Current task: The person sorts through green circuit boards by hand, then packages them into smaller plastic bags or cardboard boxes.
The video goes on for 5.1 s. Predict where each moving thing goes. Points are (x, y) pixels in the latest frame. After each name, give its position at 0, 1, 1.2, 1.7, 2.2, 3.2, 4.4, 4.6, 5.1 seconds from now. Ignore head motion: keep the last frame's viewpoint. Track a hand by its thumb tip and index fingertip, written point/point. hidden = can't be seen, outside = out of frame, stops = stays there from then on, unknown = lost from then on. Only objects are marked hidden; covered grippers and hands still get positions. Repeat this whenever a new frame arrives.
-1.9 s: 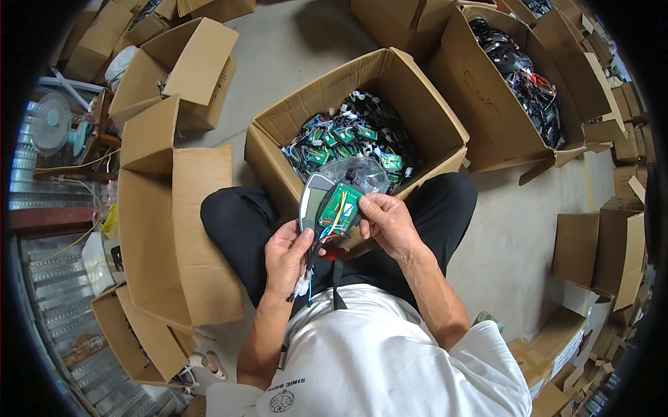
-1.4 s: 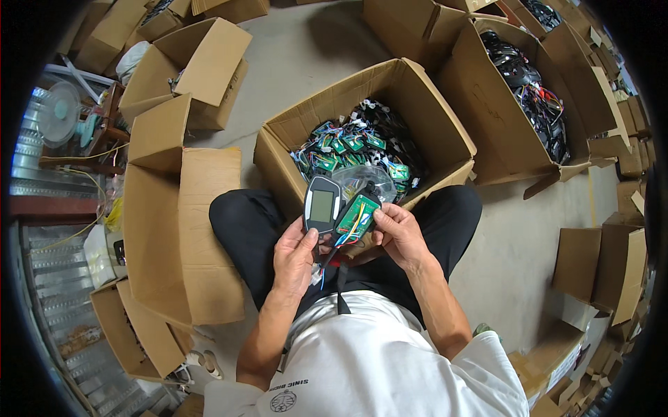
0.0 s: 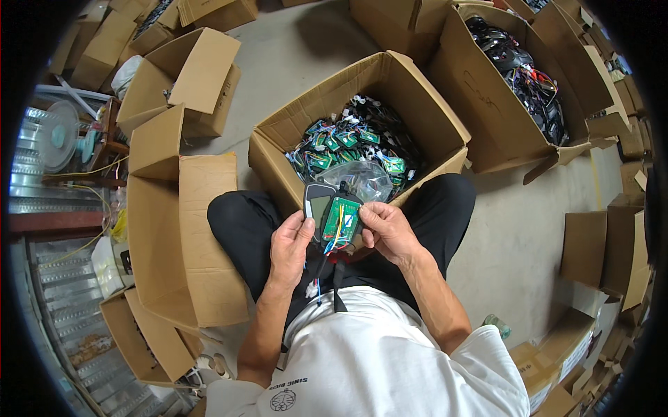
LCD display module with green circuit board: (317, 207) (333, 214) (335, 220) (316, 208) (327, 202) (331, 214) (362, 196) (355, 190) (346, 190)
LCD display module with green circuit board: (340, 221) (348, 229) (346, 240) (351, 224) (356, 210) (364, 220) (381, 205) (376, 202) (366, 195)
left hand: (310, 220)/(317, 209) (323, 227)/(331, 209) (330, 231)/(337, 208) (328, 225)/(305, 203) (331, 228)/(304, 195) (336, 241)/(316, 203) (359, 221)/(353, 185) (357, 215)/(340, 178) (354, 214)/(337, 177)
right hand: (362, 209)/(357, 216) (364, 218)/(360, 217) (357, 225)/(353, 225) (367, 214)/(365, 215) (375, 200)/(374, 204) (384, 212)/(382, 212) (381, 194)/(368, 184) (372, 192)/(362, 182) (362, 187)/(351, 177)

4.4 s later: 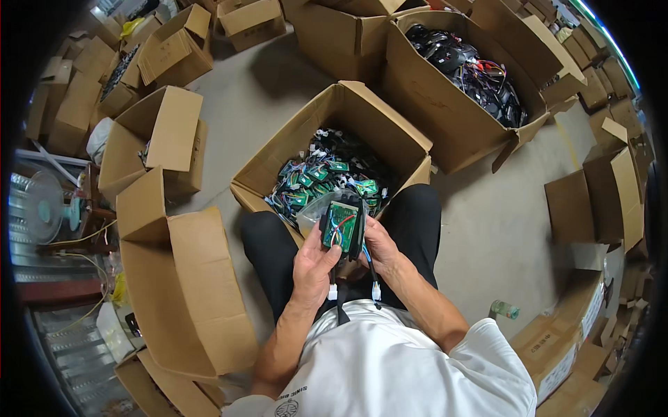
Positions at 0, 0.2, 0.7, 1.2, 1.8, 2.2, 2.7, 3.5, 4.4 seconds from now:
LCD display module with green circuit board: (339, 225) (332, 222) (325, 223) (325, 233) (406, 254) (243, 278) (271, 266) stops
LCD display module with green circuit board: (359, 229) (354, 227) (343, 223) (341, 228) (475, 214) (440, 210) (423, 209) (300, 247) (310, 251)
left hand: (341, 248)/(329, 217) (339, 243)/(316, 214) (336, 243)/(314, 213) (338, 245)/(333, 221) (406, 269)/(389, 229) (265, 284)/(226, 265) (285, 274)/(249, 256) (297, 248)/(299, 240) (304, 252)/(306, 244)
right hand: (356, 219)/(343, 213) (349, 219)/(337, 212) (338, 217)/(327, 210) (349, 213)/(341, 213) (484, 204)/(475, 205) (448, 197)/(440, 199) (430, 195)/(423, 194) (332, 211)/(332, 208) (371, 201)/(370, 194)

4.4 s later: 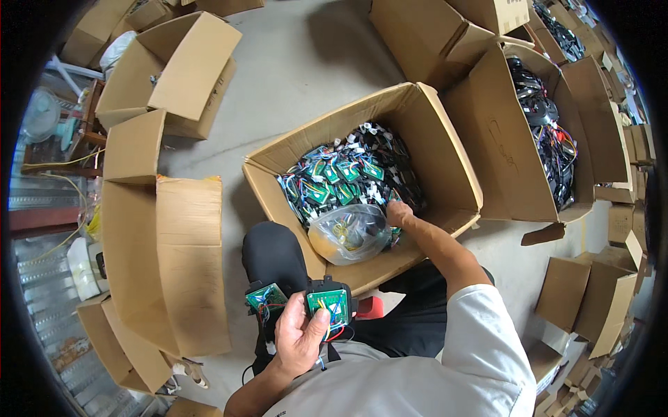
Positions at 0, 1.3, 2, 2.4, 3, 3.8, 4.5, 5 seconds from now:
LCD display module with green circuit board: (328, 309) (374, 298) (359, 305) (415, 317) (409, 326) (409, 313) (415, 318) (421, 306)
LCD display module with green circuit board: (395, 200) (396, 306) (378, 292) (406, 298) (398, 306) (423, 300) (427, 319) (432, 309)
left hand: (323, 313)/(324, 294) (356, 287)/(375, 275) (349, 301)/(349, 262) (396, 346)/(387, 279) (388, 334)/(391, 307) (385, 337)/(399, 329) (400, 355)/(401, 332) (298, 320)/(283, 314)
right hand: (388, 216)/(389, 207) (418, 311)/(414, 302) (437, 294)/(437, 263) (441, 305)/(445, 234) (432, 313)/(422, 239) (436, 295)/(413, 259) (433, 279)/(423, 280) (433, 279)/(424, 276)

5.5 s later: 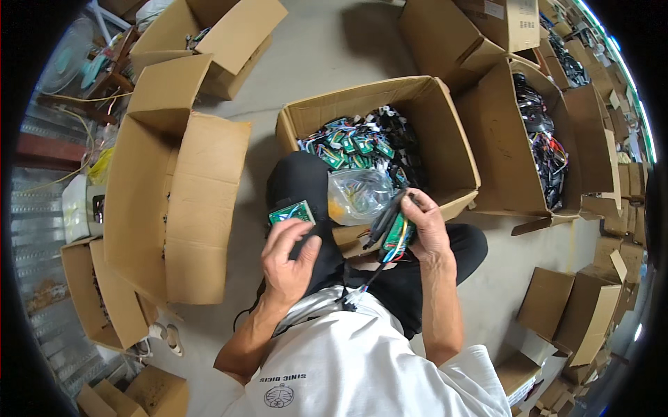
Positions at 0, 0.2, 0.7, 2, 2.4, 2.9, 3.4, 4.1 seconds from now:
LCD display module with green circuit board: (399, 232) (387, 240) (387, 238) (374, 207) (366, 219) (391, 245) (368, 190) (318, 173)
LCD display module with green circuit board: (383, 221) (372, 222) (380, 228) (389, 212) (387, 219) (397, 237) (385, 196) hidden
yellow rubber band: hidden hidden hidden hidden (402, 245) (421, 258) (395, 237) (308, 194)
left hand: (320, 239)/(311, 224) (372, 238)/(365, 216) (397, 253)/(386, 236) (359, 217)/(380, 225) (355, 232)/(365, 234) (377, 257)/(371, 237) (349, 202)/(366, 219) (289, 200)/(287, 194)
right hand: (404, 199)/(399, 194) (392, 204)/(388, 197) (399, 213)/(407, 202) (462, 219)/(414, 201) (462, 228)/(432, 213) (472, 252)/(441, 227) (453, 265)/(441, 248) (407, 312)/(408, 229)

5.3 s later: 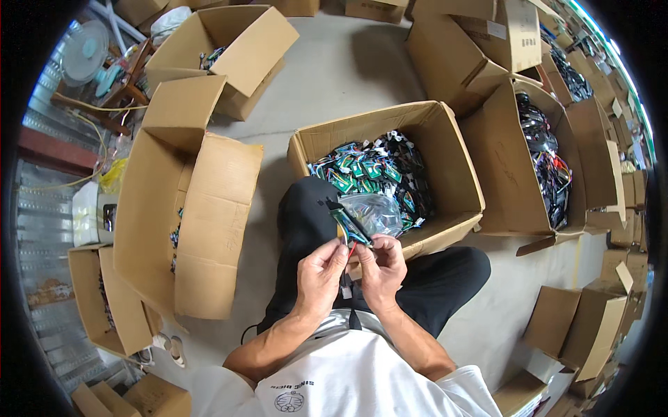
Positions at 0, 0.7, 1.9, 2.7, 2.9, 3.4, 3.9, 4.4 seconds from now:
LCD display module with green circuit board: (352, 228) (313, 190) (351, 175) (390, 249) (390, 250) (388, 235) (381, 232) (377, 234)
LCD display module with green circuit board: hidden hidden (374, 182) (390, 261) (385, 265) (385, 251) (375, 243) (371, 247)
left hand: (340, 243)/(349, 238) (312, 199)/(325, 197) (326, 172)/(356, 184) (388, 274)/(391, 255) (371, 267)/(386, 252) (379, 285)/(380, 248) (382, 279)/(363, 230) (370, 258)/(372, 255)
right hand: (361, 245)/(374, 242) (402, 225)/(406, 214) (399, 197)/(393, 177) (401, 236)/(407, 217) (402, 233)/(408, 217) (394, 215)/(398, 199) (385, 210)/(396, 198) (375, 217)/(391, 192)

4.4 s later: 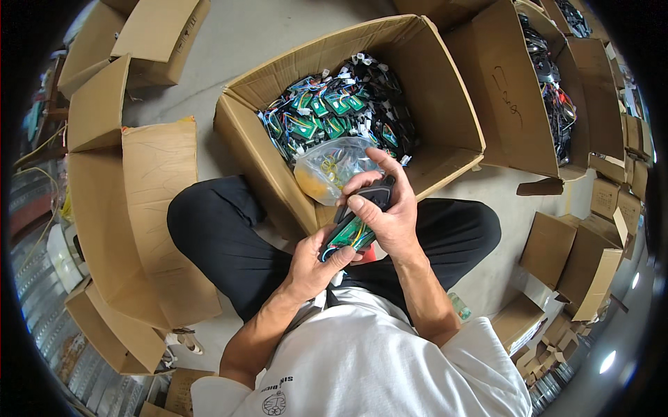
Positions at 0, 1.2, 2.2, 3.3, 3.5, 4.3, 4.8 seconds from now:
LCD display module with green circuit board: (358, 212) (286, 199) (351, 245) (330, 260) (320, 240) hidden hidden
LCD display module with green circuit board: (353, 236) (276, 208) (333, 254) (328, 269) (328, 254) hidden hidden
yellow rubber band: hidden hidden (403, 236) (382, 260) hidden hidden hidden
left hand: (354, 250)/(355, 236) (282, 226)/(293, 217) (323, 281)/(335, 259) (318, 286)/(309, 263) (305, 274)/(297, 256) (101, 228)/(102, 223) (241, 166)/(237, 148)
right hand: (353, 201)/(371, 152) (336, 166)/(338, 166) (428, 225)/(413, 240) (517, 264)/(399, 178) (390, 383)/(344, 271) (373, 134)/(377, 129) (365, 105)/(367, 103)

